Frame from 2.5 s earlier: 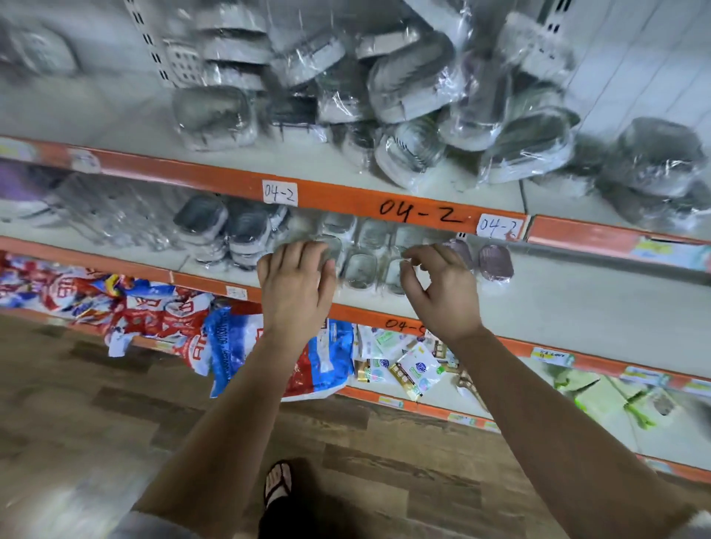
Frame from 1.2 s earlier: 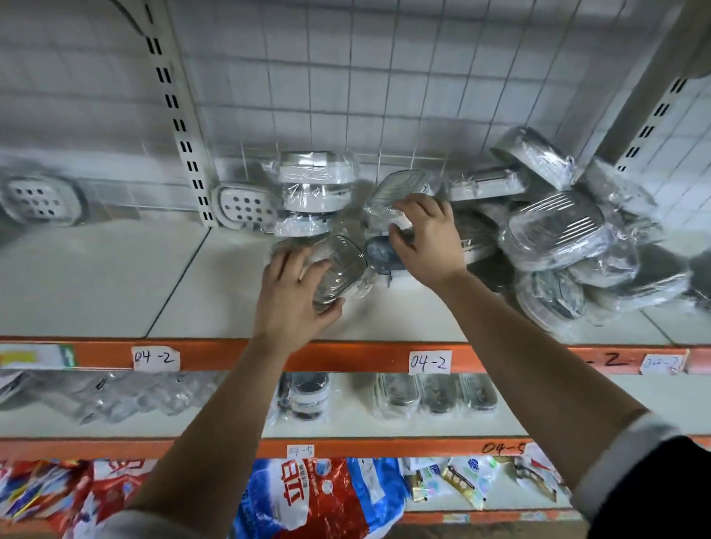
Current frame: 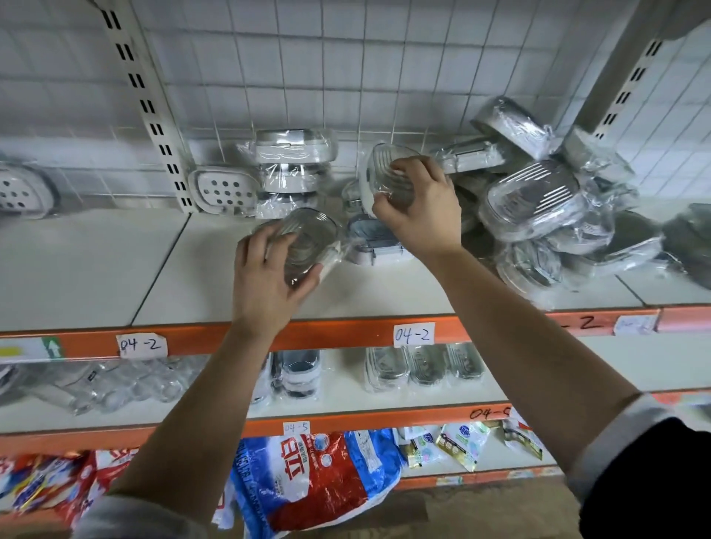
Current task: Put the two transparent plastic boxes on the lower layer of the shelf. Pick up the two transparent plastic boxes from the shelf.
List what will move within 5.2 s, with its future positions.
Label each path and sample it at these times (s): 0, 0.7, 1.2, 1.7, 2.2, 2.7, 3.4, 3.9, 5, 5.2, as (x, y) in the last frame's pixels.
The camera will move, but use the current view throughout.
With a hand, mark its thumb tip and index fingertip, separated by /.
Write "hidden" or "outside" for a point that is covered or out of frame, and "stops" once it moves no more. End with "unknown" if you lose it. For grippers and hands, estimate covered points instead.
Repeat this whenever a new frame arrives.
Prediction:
transparent plastic box: (308, 242) (454, 353) (486, 449) (429, 400) (402, 370) (398, 373) (432, 348) (434, 358) stops
transparent plastic box: (390, 177) (575, 349) (608, 435) (499, 384) (432, 327) (426, 317) stops
left hand: (315, 261)/(286, 235) (462, 365)/(415, 336) (495, 458)/(443, 430) (439, 405)/(407, 390) (416, 380)/(392, 363) (411, 388)/(389, 366) (455, 358)/(422, 340) (479, 398)/(454, 393) (307, 291)/(291, 290) (279, 268)/(269, 268)
right hand: (379, 195)/(390, 171) (549, 370)/(541, 326) (581, 449)/(573, 413) (488, 398)/(489, 377) (425, 332)/(431, 319) (429, 326)/(427, 313) (493, 384)/(489, 375) (529, 408)/(518, 395) (409, 257)/(403, 245) (360, 218)/(359, 204)

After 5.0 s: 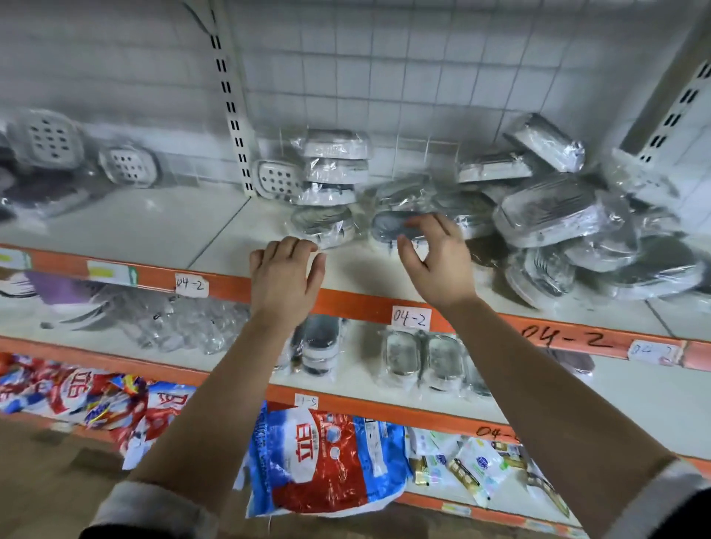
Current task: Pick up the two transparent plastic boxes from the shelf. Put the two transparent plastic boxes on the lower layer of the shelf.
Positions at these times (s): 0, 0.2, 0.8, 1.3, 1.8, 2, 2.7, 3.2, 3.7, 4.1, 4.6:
transparent plastic box: (322, 226) (322, 226) (322, 226) (323, 224) (318, 227) (320, 229) (363, 288) (450, 413) (443, 387) (434, 363) (433, 366)
transparent plastic box: (333, 146) (333, 146) (327, 141) (348, 137) (378, 189) (390, 205) (469, 300) (570, 431) (530, 396) (502, 343) (479, 323)
left hand: (317, 256)/(308, 257) (301, 238)/(296, 240) (294, 222)/(295, 220) (306, 231)/(306, 223) (316, 246)/(302, 225) (318, 237)/(300, 224) (372, 305)/(339, 290) (470, 442)/(425, 424) (457, 408)/(430, 396) (445, 380)/(424, 371) (448, 385)/(430, 365)
right hand: (404, 237)/(406, 230) (371, 202)/(376, 193) (328, 144)/(338, 131) (356, 143)/(362, 133) (388, 198)/(400, 192) (394, 214)/(407, 207) (474, 314)/(478, 299) (570, 445)/(564, 420) (535, 394)/(531, 387) (502, 345)/(505, 343) (477, 322)/(479, 328)

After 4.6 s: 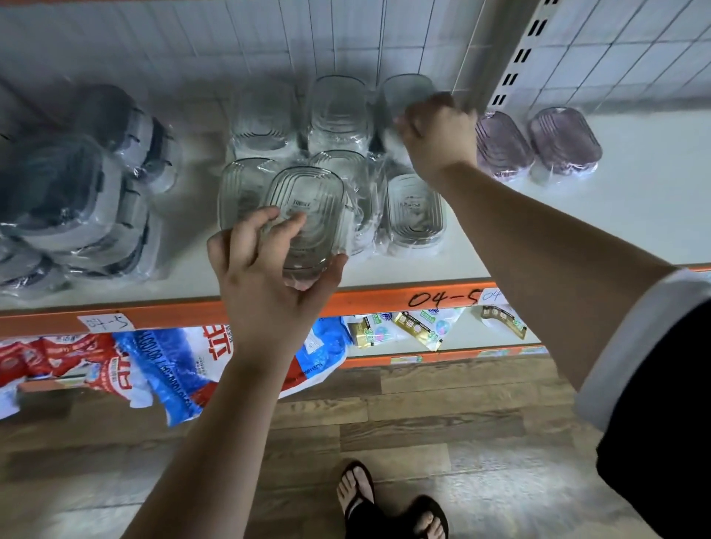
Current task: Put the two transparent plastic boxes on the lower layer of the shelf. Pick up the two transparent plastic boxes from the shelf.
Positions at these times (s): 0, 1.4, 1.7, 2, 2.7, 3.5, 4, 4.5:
transparent plastic box: (307, 219) (423, 198) stops
left hand: (337, 251)/(300, 217) (469, 308)/(429, 279) (464, 385)/(394, 354) unknown
right hand: (402, 110)/(410, 125) (583, 290)/(561, 269) outside/(670, 281) unknown

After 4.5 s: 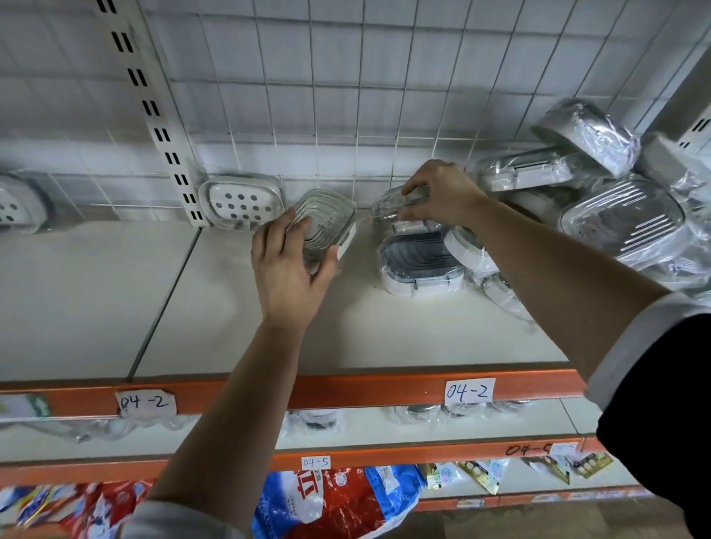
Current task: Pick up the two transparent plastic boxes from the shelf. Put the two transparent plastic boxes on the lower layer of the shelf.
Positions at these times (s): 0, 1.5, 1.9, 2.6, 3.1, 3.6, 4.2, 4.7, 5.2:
transparent plastic box: (322, 226) (544, 535) (524, 538) (435, 435) (427, 403) (424, 381) (421, 387) stops
transparent plastic box: (400, 206) (630, 436) (589, 460) (489, 394) (480, 392) (482, 388) (473, 372) (463, 380) (463, 380)
left hand: (328, 242)/(304, 225) outside/(504, 516) outside/(492, 527) (445, 448)/(418, 428) (438, 413)/(414, 397) (442, 395)/(414, 377) (446, 444)/(436, 430) (501, 498)/(485, 491) (483, 484)/(455, 473)
right hand: (397, 217)/(403, 194) (704, 486)/(677, 441) (619, 486)/(606, 456) (486, 397)/(488, 388) (478, 418)/(479, 390) (480, 409)/(486, 391) (470, 392)/(469, 374) (553, 468)/(537, 446) (592, 448)/(563, 421)

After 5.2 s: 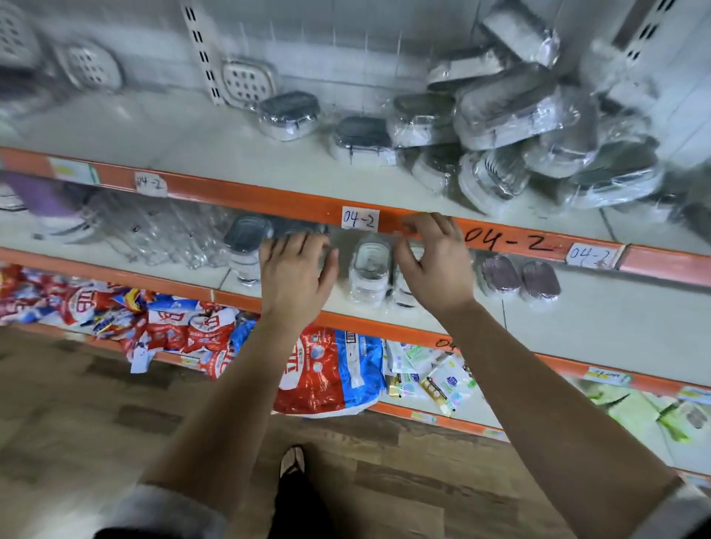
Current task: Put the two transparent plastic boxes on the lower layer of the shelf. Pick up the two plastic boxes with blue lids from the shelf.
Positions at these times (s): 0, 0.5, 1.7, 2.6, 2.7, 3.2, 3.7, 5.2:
plastic box with blue lid: (289, 114) (289, 114) (271, 126) (253, 128) (247, 131) (204, 212) (198, 262) (285, 288)
plastic box with blue lid: (364, 140) (364, 140) (362, 137) (333, 146) (325, 146) (296, 227) (287, 272) (287, 237)
left hand: (329, 249)/(320, 250) (240, 147)/(239, 148) (277, 142)/(256, 131) (254, 140)/(247, 127) (248, 146)/(238, 129) (210, 233)/(193, 207) (209, 282)/(196, 258) (288, 308)/(281, 287)
right hand: (403, 233)/(402, 227) (312, 145)/(319, 146) (317, 147)/(346, 135) (307, 147)/(327, 137) (300, 145)/(322, 138) (274, 248)/(307, 227) (267, 283)/(295, 273) (347, 278)/(352, 272)

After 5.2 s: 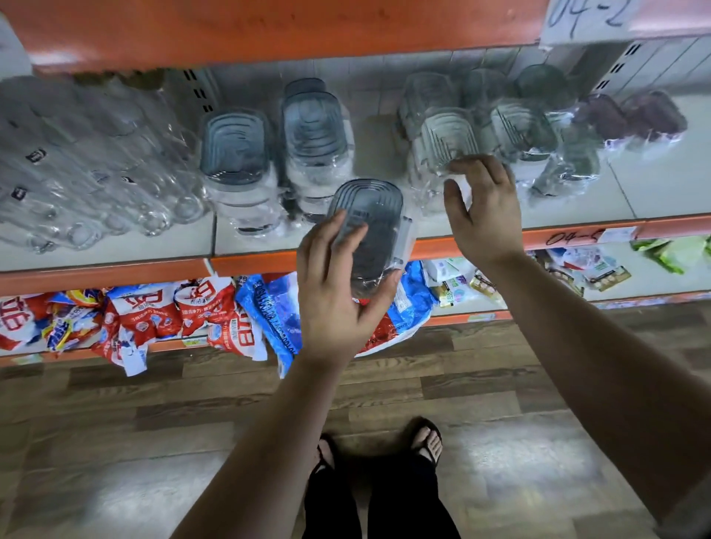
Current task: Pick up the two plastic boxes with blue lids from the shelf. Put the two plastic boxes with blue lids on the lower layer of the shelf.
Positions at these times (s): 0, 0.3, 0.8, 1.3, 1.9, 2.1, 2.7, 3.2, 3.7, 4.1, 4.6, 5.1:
plastic box with blue lid: (368, 230) (388, 224) (381, 205) (380, 193) (385, 180) (385, 180) (385, 180) (385, 180) (385, 180) hidden hidden hidden
left hand: (390, 264)/(358, 229) (409, 247)/(381, 221) (411, 222)/(375, 210) (392, 223)/(380, 217) (414, 220)/(397, 193) (428, 216)/(407, 189) (430, 112)/(387, 124) outside outside outside outside outside
right hand: (453, 182)/(451, 171) (471, 188)/(465, 176) (472, 171)/(465, 165) (466, 172)/(459, 164) (485, 181)/(475, 170) (512, 179)/(498, 168) (667, 48)/(643, 64) outside outside outside outside outside

